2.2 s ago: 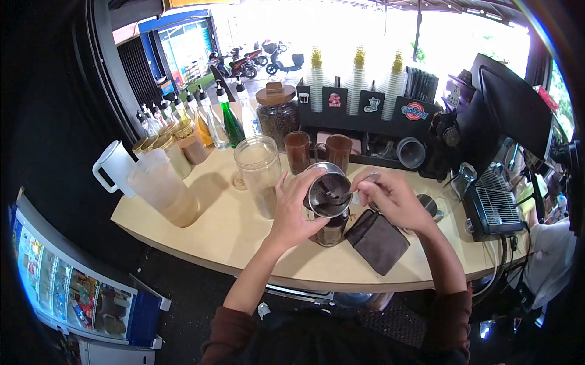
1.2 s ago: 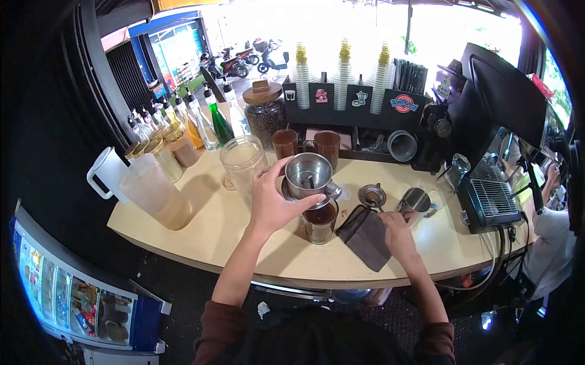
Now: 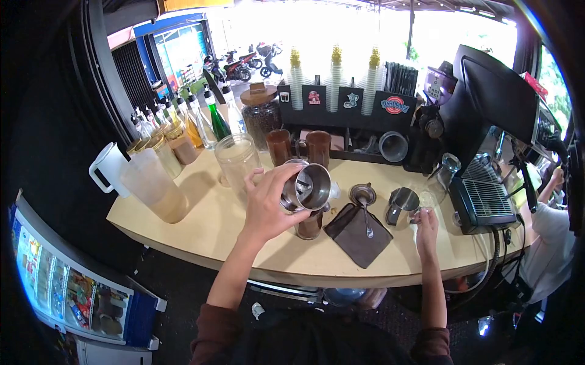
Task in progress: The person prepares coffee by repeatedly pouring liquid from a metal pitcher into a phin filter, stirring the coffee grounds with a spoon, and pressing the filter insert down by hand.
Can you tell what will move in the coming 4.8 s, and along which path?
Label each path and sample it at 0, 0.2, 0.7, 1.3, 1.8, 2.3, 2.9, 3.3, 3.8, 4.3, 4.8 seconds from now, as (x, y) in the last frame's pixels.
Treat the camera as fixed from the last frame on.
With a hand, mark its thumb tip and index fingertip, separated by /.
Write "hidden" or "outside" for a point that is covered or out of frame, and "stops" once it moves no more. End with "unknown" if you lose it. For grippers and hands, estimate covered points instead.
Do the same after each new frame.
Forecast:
steel phin coffee filter: (306, 187) (305, 187) (304, 186) (304, 182) (304, 180) (306, 183) (302, 185) (301, 180) (300, 171) (296, 170) (300, 180)
steel pitcher: (402, 206) (398, 207) (344, 177) (330, 151) (319, 140) (305, 140) (313, 142) (337, 148) (396, 190) (399, 198) (398, 199)
left hand: (306, 211)/(300, 168) (305, 209)/(300, 166) (305, 208)/(302, 164) (306, 204)/(299, 161) (309, 202)/(297, 159) (312, 204)/(295, 162) (309, 204)/(293, 165) (307, 202)/(291, 162) (304, 196)/(288, 150) (302, 190)/(283, 149) (307, 199)/(289, 161)
right hand: (421, 208)/(419, 215) (421, 202)/(421, 209) (370, 171)/(382, 172) (348, 156)/(362, 153) (338, 144)/(352, 143) (322, 142)/(335, 134) (329, 142)/(341, 133) (356, 139)/(370, 141) (409, 182)/(416, 186) (416, 193)/(419, 199) (417, 198)/(416, 199)

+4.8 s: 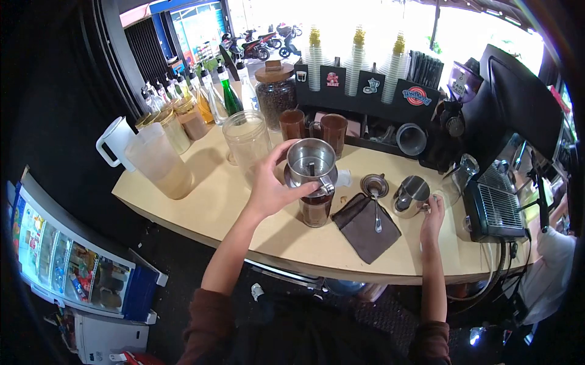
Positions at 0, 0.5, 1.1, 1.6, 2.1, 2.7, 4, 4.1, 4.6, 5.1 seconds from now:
clear plastic jar of coffee grounds: (250, 146) (250, 146) (250, 146) (261, 156) (252, 178) (252, 178) (250, 176) (250, 173) (233, 162) (249, 166)
white plastic spoon: hidden hidden hidden hidden hidden hidden (225, 173) (225, 169) (256, 148) (355, 166)
left hand: (316, 186)/(301, 143) (317, 197)/(303, 153) (252, 176)/(225, 143) (246, 192)/(246, 155) (228, 198)/(230, 160) (228, 198)/(229, 160) (228, 199)/(229, 162) (229, 198)/(229, 161) (233, 201)/(234, 162) (261, 204)/(258, 178)
right hand: (430, 196)/(429, 197) (430, 197)/(427, 197) (444, 198)/(446, 191) (255, 149)/(248, 135) (225, 179)/(229, 177) (220, 184)/(225, 173) (229, 177)/(232, 172) (227, 176)/(232, 171) (265, 156)/(270, 151) (371, 182)/(364, 167)

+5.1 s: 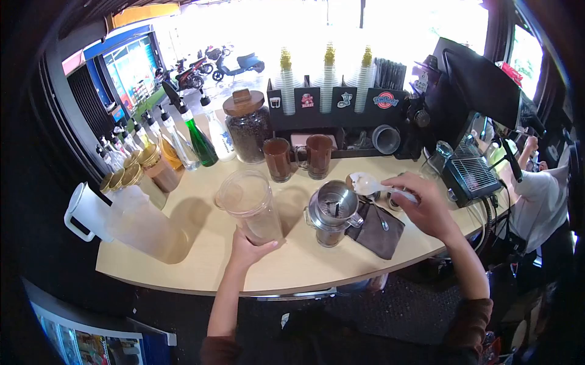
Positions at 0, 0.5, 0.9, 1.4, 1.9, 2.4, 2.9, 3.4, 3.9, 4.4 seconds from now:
white plastic spoon: (378, 187) (367, 192) (367, 184) (368, 193) (354, 200) (354, 200) (338, 187) (269, 177) (258, 186) (247, 194)
left hand: (277, 242)/(263, 218) (277, 244)/(263, 218) (277, 241)/(266, 221) (277, 242)/(267, 224) (277, 243)/(268, 225) (278, 242)/(266, 222) (277, 243)/(251, 214) (270, 238)/(235, 207) (242, 233)/(215, 214) (340, 223)/(315, 184)
right hand: (395, 197)/(386, 186) (386, 199)/(376, 188) (386, 195)/(376, 182) (389, 205)/(377, 191) (378, 214)/(364, 197) (377, 218)/(364, 199) (367, 201)/(353, 191) (270, 180)/(256, 178) (407, 183)/(407, 169) (420, 186)/(418, 193)

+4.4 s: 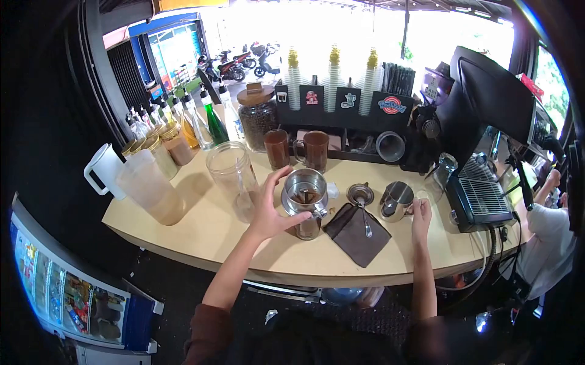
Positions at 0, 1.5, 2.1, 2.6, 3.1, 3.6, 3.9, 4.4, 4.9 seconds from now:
steel phin coffee filter: (305, 192) (306, 195) (307, 195) (307, 194) (307, 194) (308, 194) (308, 194) (305, 192) (302, 180)
steel pitcher: (397, 201) (311, 146) (286, 132) (275, 122) (278, 117) (266, 107) (291, 118) (393, 198) (392, 204)
left hand: (308, 212)/(288, 168) (310, 215)/(299, 176) stops
right hand: (416, 198)/(413, 205) (334, 153)/(350, 151) (323, 151)/(337, 146) (323, 151)/(338, 143) (333, 148)/(349, 141) (333, 143)/(350, 135) (356, 143)/(373, 142) (422, 195)/(426, 201) (422, 207)/(424, 208)

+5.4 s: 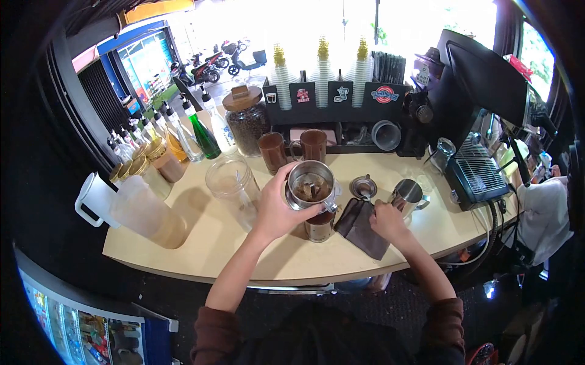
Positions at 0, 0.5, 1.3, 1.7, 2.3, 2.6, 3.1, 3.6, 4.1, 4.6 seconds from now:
steel phin coffee filter: (311, 185) (312, 193) (325, 188) (321, 193) (317, 196) (314, 194) (312, 195) (312, 193) (305, 191) (299, 187)
metal spoon: (371, 203) (375, 196) (343, 183) (338, 186) (331, 189) (329, 190) (324, 190) (324, 188) (314, 184) (315, 194)
left hand: (321, 207)/(302, 164) (319, 215)/(302, 171) (328, 213)/(320, 164) (319, 219)/(320, 170) (313, 222)/(318, 173) (313, 219)/(313, 171) (307, 222)/(315, 171) (314, 217)/(309, 171) (314, 213)/(290, 171) (313, 208)/(286, 168)
right hand: (373, 217)/(377, 211) (377, 210)/(381, 204) (364, 195)/(345, 179) (358, 195)/(340, 183) (348, 203)/(337, 196) (345, 198)/(337, 192) (343, 199)/(335, 195) (340, 203)/(335, 198) (332, 203)/(325, 191) (335, 209)/(330, 197)

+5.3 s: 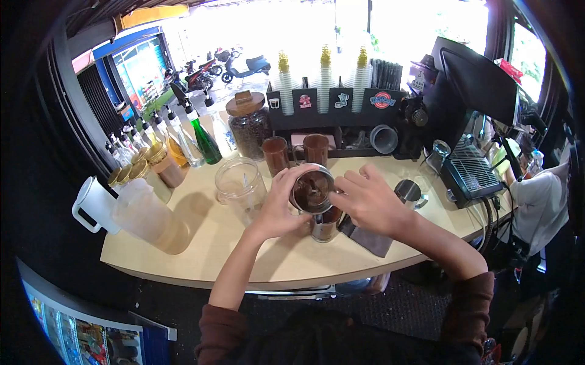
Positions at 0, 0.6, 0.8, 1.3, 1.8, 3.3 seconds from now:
steel phin coffee filter: (313, 190) (318, 193) (318, 194) (316, 191) (311, 188) (325, 200)
metal spoon: (331, 192) (330, 185) (330, 187) (333, 183) (322, 187) (346, 192)
left hand: (310, 214)/(313, 168) (312, 216)/(318, 169) (313, 218)/(316, 170) (316, 213)/(310, 168) (325, 208)/(302, 167) (336, 215)/(316, 180)
right hand: (345, 207)/(340, 198) (345, 195)/(345, 189) (344, 193)/(344, 189) (345, 195)/(342, 191) (342, 204)/(336, 196) (351, 196)/(348, 169)

